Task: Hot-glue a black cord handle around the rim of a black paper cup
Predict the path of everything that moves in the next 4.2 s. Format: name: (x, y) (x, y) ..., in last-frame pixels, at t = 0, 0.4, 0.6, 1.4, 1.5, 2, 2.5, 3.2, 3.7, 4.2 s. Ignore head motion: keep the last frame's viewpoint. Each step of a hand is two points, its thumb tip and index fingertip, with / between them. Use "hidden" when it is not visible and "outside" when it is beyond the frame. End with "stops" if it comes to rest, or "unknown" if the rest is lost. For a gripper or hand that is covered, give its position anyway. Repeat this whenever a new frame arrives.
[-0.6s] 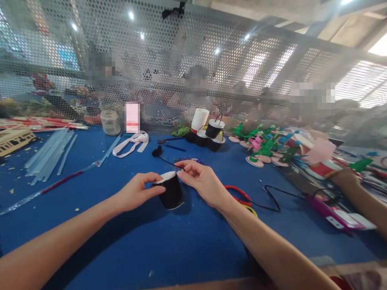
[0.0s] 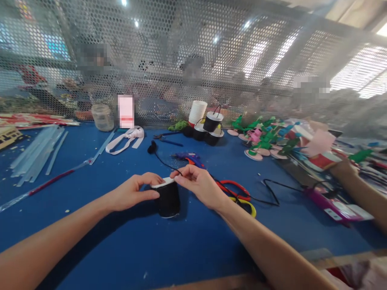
black paper cup: (168, 198) (166, 199) (164, 201) (162, 200) (162, 200) (166, 192) (164, 192) (160, 195) (157, 191) (159, 182)
black cord with bundled end: (164, 164) (165, 164) (163, 164) (162, 166) (163, 166) (165, 165) (163, 165) (154, 166) (154, 164) (154, 162)
left hand: (160, 194)/(158, 196) (157, 196)/(160, 187) (165, 198)/(164, 189) (158, 189)/(160, 180) (152, 170)/(153, 167) (147, 165)/(145, 161) (143, 159)/(144, 170) (159, 187)/(156, 190) (155, 181)/(152, 185) (154, 176)/(151, 179)
right hand: (175, 178)/(183, 180) (174, 180)/(183, 183) (171, 182)/(178, 186) (172, 184)/(178, 188) (172, 183)/(178, 188) (177, 179)/(183, 185) (174, 181)/(180, 186) (177, 175)/(174, 172) (186, 165)/(188, 179) (172, 190)/(171, 189)

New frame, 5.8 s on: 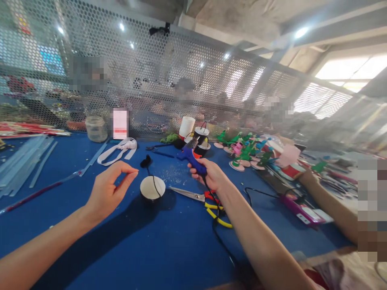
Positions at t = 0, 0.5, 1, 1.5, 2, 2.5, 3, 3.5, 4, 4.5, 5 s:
blue hot glue gun: (193, 160) (191, 169) (193, 161) (203, 155) (189, 183) (185, 196) (184, 196) (187, 192) (185, 194) (186, 193) (188, 190)
left hand: (135, 174)/(135, 175) (134, 173)/(133, 174) (140, 172)/(136, 181) (152, 201)/(153, 200) (155, 195)/(154, 199) (155, 194)/(153, 199) (154, 196)/(151, 200) (153, 197)/(149, 201) (153, 195)/(151, 200) (152, 197)/(147, 201) (153, 197)/(147, 200)
right hand: (195, 159)/(191, 164) (192, 165)/(185, 171) (187, 174)/(190, 178) (198, 166)/(203, 162) (181, 197)/(181, 201) (175, 206)/(177, 207) (176, 207)/(177, 207) (178, 202)/(184, 211) (177, 206)/(182, 214) (178, 204)/(183, 213) (180, 200)/(186, 211)

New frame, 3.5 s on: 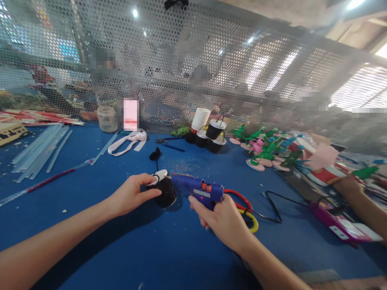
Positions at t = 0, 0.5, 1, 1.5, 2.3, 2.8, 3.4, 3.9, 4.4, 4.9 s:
blue hot glue gun: (200, 189) (196, 191) (197, 191) (200, 188) (200, 190) (201, 187) (201, 186) (195, 194) (201, 187) (202, 166)
right hand: (188, 199)/(193, 209) (186, 202)/(191, 212) (187, 200)/(192, 210) (190, 197)/(196, 209) (189, 197)/(197, 207) (191, 197)/(199, 210) (190, 194)/(198, 208) (184, 204)/(184, 204) (189, 195)/(197, 209) (193, 180)/(197, 182)

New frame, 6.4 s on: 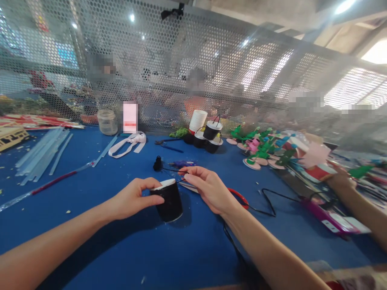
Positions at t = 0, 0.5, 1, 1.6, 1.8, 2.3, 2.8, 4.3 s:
black paper cup: (168, 201) (172, 204) (169, 204) (167, 204) (169, 203) (167, 206) (166, 207) (164, 185)
blue hot glue gun: (184, 165) (184, 165) (184, 165) (184, 165) (184, 165) (184, 165) (184, 165) (193, 186)
black cord with bundled end: (167, 169) (169, 174) (167, 176) (168, 176) (168, 179) (164, 177) (161, 177) (157, 167)
left hand: (164, 199)/(165, 198) (165, 202)/(163, 204) (159, 200)/(165, 192) (169, 198)/(166, 199) (168, 198)/(166, 196) (169, 198)/(166, 198) (165, 193)/(163, 196) (159, 179)/(156, 184)
right hand: (184, 176)/(185, 177) (181, 181)/(188, 184) (180, 185)/(184, 187) (178, 190)/(182, 195) (179, 190)/(183, 194) (176, 193)/(177, 198) (172, 191)/(171, 192) (186, 195)/(190, 201)

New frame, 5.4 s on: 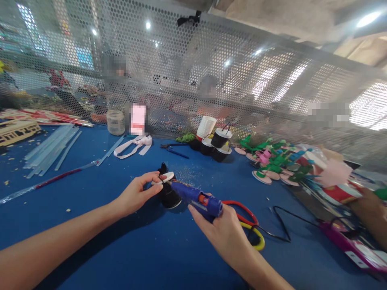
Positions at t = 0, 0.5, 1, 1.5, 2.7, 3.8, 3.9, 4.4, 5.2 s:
blue hot glue gun: (199, 200) (199, 200) (202, 196) (201, 195) (204, 192) (199, 200) (198, 201) (204, 188) (196, 169)
left hand: (165, 185)/(160, 190) (164, 186)/(160, 191) (162, 186)/(158, 190) (163, 186)/(158, 190) (163, 187)/(158, 191) (162, 188)/(158, 191) (162, 188)/(158, 191) (162, 187)/(157, 190) (159, 196)/(159, 199)
right hand: (193, 205)/(187, 203) (192, 205)/(190, 205) (195, 203)/(198, 210) (194, 202)/(198, 210) (197, 199)/(201, 211) (194, 205)/(190, 207) (193, 206)/(189, 206) (196, 196)/(200, 208) (195, 170)/(200, 181)

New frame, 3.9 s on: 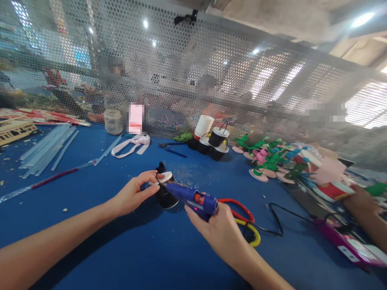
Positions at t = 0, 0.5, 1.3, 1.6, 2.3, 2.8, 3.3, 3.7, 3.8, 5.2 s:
black paper cup: (166, 191) (167, 190) (163, 193) (162, 194) (163, 204) (163, 207) (163, 207) (162, 208) (163, 207) (165, 205)
blue hot glue gun: (194, 199) (199, 187) (193, 168) (194, 174) stops
black cord with bundled end: (159, 171) (159, 170) (159, 178) (160, 179) (168, 184) stops
left hand: (159, 187)/(155, 190) (159, 186)/(154, 189) (156, 195)/(156, 198) (157, 198)/(157, 200) (158, 193)/(156, 194) (159, 194)/(155, 198) (158, 193)/(154, 197) (156, 195)/(154, 197) (155, 196)/(156, 195) (168, 195)/(164, 197)
right hand: (189, 204)/(185, 204) (193, 194)/(197, 206) (193, 169)/(197, 179) (177, 168)/(174, 176) (180, 183)/(183, 188) (181, 187)/(184, 192) (178, 188)/(179, 192) (178, 188)/(177, 192) (178, 189)/(178, 193) (175, 187)/(176, 189)

